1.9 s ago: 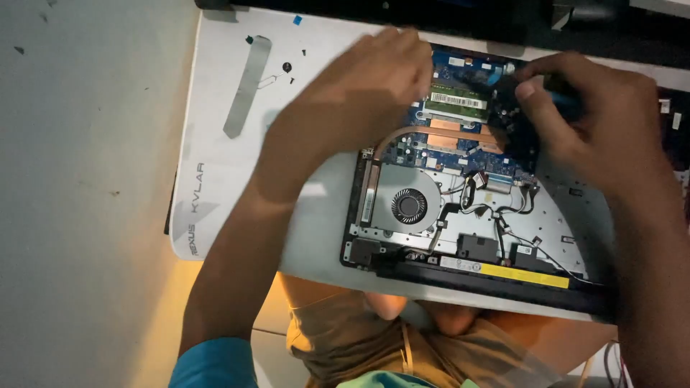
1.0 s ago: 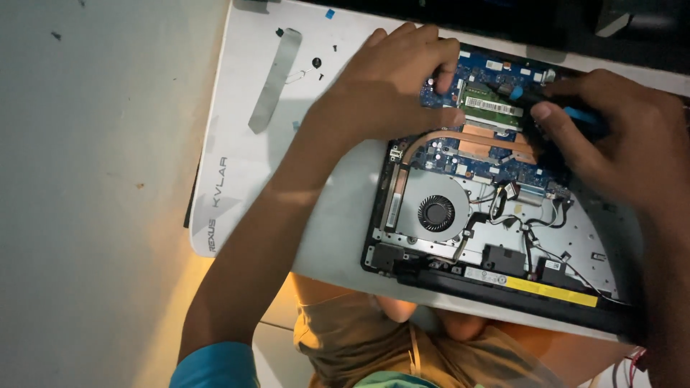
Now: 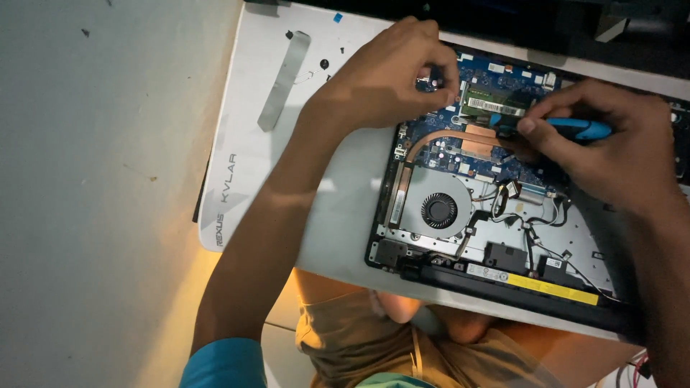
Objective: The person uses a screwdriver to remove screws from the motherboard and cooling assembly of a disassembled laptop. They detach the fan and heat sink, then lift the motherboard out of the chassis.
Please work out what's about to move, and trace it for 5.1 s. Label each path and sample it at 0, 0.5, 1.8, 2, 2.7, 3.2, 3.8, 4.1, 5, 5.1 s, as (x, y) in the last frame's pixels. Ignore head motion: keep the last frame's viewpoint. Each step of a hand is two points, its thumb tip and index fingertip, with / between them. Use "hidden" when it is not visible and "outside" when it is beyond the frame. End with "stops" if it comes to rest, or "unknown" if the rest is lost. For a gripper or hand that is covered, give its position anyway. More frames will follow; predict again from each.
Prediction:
blue and black screwdriver: (536, 125) (536, 124) (535, 121) (537, 121) (535, 122) (510, 62) (491, 67) (483, 69) (483, 102) (487, 102)
left hand: (449, 96)/(442, 97) (446, 108)/(447, 105) (445, 105)/(443, 104) (444, 109)/(442, 105) (443, 108)/(442, 106) (452, 98)/(450, 92) (476, 106)/(465, 95) (473, 99)/(450, 102) (443, 114)/(456, 115) (442, 116)/(432, 113)
right hand: (529, 133)/(541, 118) (527, 127)/(541, 116) (527, 125)/(537, 110) (529, 123)/(542, 109) (523, 125)/(539, 111) (511, 79)/(513, 56) (467, 59)/(515, 87) (478, 55)/(520, 86) (502, 91)/(546, 127) (518, 104)/(544, 116)

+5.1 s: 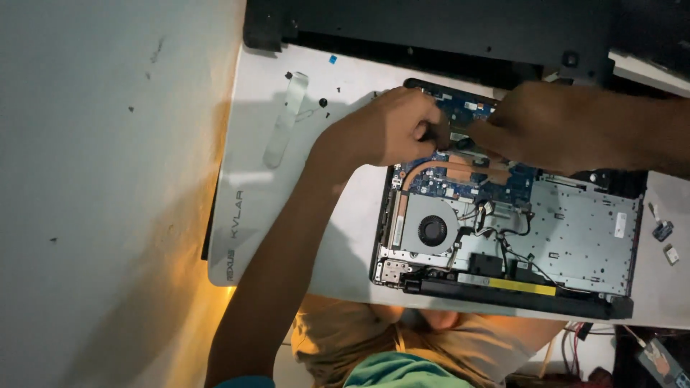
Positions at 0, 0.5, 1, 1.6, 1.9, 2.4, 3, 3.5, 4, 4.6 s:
blue and black screwdriver: (466, 142) (462, 146) (458, 146) (451, 145) (463, 148) (454, 149) (445, 148) (445, 147) (439, 152) (440, 154)
left hand: (426, 150)/(418, 147) (421, 151)/(430, 151) (421, 152)/(425, 140) (422, 150)/(426, 134) (421, 153)/(429, 141) (419, 150)/(421, 140) (417, 147)/(424, 144) (416, 149)/(428, 143) (419, 147)/(430, 138) (420, 148)/(423, 138)
right hand: (491, 146)/(512, 156) (476, 145)/(512, 165) (483, 151)/(499, 149) (479, 149)/(493, 142) (477, 136)/(491, 172) (462, 141)/(469, 170) (463, 149)/(480, 178) (464, 154)/(483, 178) (461, 154)/(492, 174) (499, 156)/(487, 140)

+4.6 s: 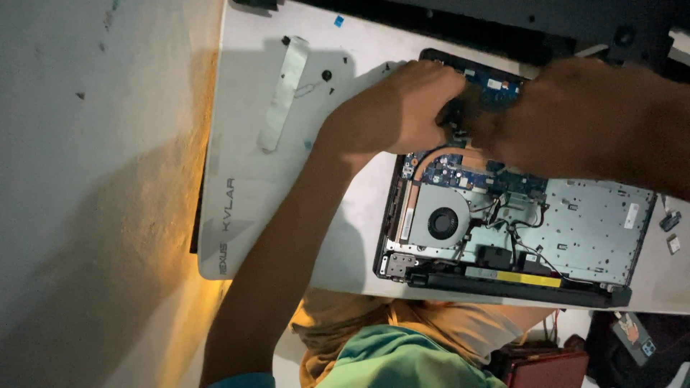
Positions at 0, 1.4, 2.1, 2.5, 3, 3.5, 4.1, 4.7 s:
blue and black screwdriver: (461, 134) hidden (523, 90) (513, 100) (525, 89) (502, 93) (494, 98) (504, 91)
left hand: (440, 126)/(446, 114) (465, 129)/(481, 110) (485, 115)/(472, 120) (465, 114)/(468, 96) (462, 113)/(461, 104) (462, 122)/(460, 107) (459, 116)/(464, 104) (466, 122)/(442, 120)
right hand: (528, 139)/(517, 121) (528, 112)/(507, 89) (524, 113)/(522, 58) (517, 89)/(518, 64) (516, 104)/(518, 68) (512, 111)/(530, 114) (506, 109)/(520, 103) (502, 107)/(520, 97)

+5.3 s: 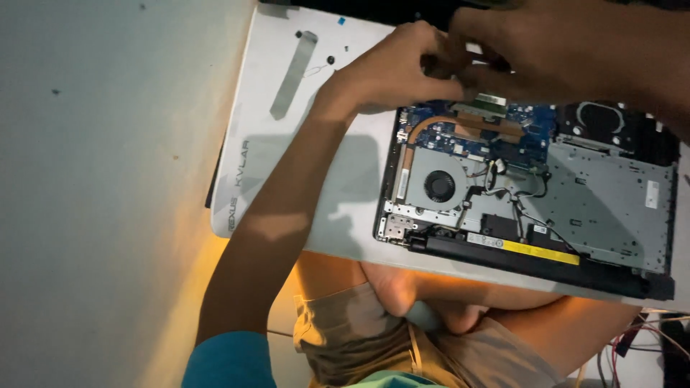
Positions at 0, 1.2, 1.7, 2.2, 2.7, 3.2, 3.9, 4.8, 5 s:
blue and black screwdriver: hidden (483, 54) (487, 56) (479, 60) (459, 65) (474, 59) stops
left hand: (462, 96)/(458, 90) (435, 82)/(442, 72) (439, 82)/(436, 74) (439, 81)/(419, 89) (451, 112)/(446, 88) (442, 112)/(426, 97) (437, 106)/(429, 101) (436, 108)/(445, 94) (436, 108)/(441, 94)
right hand: (474, 76)/(468, 55) (463, 55)/(482, 40) (484, 47)/(480, 27) (492, 77)/(480, 32) (443, 55)/(472, 41) (476, 55)/(457, 24) (475, 55)/(467, 26) (467, 95)/(470, 45) (477, 58)/(481, 31)

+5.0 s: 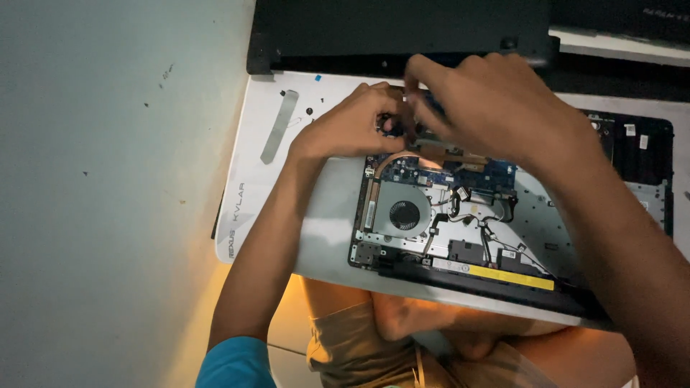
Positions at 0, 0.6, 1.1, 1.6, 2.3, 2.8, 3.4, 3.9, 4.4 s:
blue and black screwdriver: (427, 110) (430, 112) (454, 96) (525, 101) (508, 110) (498, 110) (462, 149) (453, 171) (510, 171)
copper heat sink with heat pipe: (415, 154) (415, 154) (415, 154) (415, 154) (415, 154) (415, 154) (408, 155) (406, 147) (442, 138)
left hand: (402, 149)/(406, 136) (403, 153)/(401, 141) (410, 156)/(404, 145) (410, 149)/(404, 147) (405, 150)/(398, 143) (403, 148)/(397, 142) (401, 152)/(397, 145) (404, 142)/(403, 139) (455, 136)/(443, 151)
right hand: (424, 107)/(427, 84) (428, 112)/(429, 88) (452, 101)/(453, 82) (537, 88)/(542, 74) (514, 87)/(517, 85) (504, 86)/(505, 82) (429, 179)/(444, 127) (425, 168)/(430, 137) (478, 166)/(499, 141)

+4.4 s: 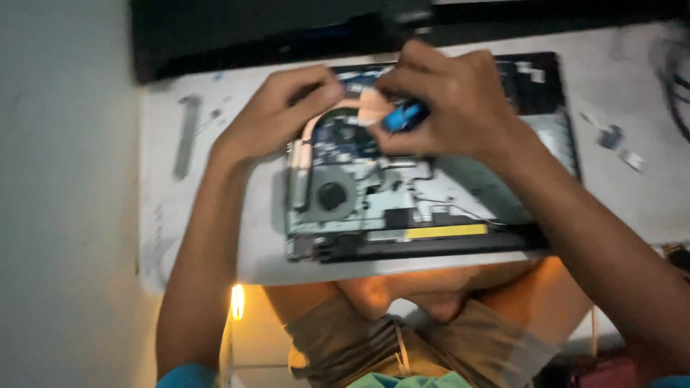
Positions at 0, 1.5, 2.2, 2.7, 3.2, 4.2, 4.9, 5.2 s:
blue and black screwdriver: (408, 115) (688, 176) (420, 72) (391, 68) (417, 62) (369, 91) (337, 111) (335, 114)
copper heat sink with heat pipe: (351, 103) (614, 126) (639, 97) (639, 97) hidden hidden hidden hidden
left hand: (335, 95)/(337, 113) (620, 136)/(646, 110) (345, 70)/(329, 79) (327, 90)/(320, 95) (311, 132)/(300, 128) (284, 146)/(295, 154) (283, 152)/(280, 131) (289, 152)/(281, 131)
right hand: (378, 119)/(386, 88) (663, 160)/outside (422, 91)/(421, 57) (381, 78)/(383, 56) (417, 28)/(414, 44) (371, 80)/(370, 73) (343, 108)/(337, 98) (340, 112)/(338, 100)

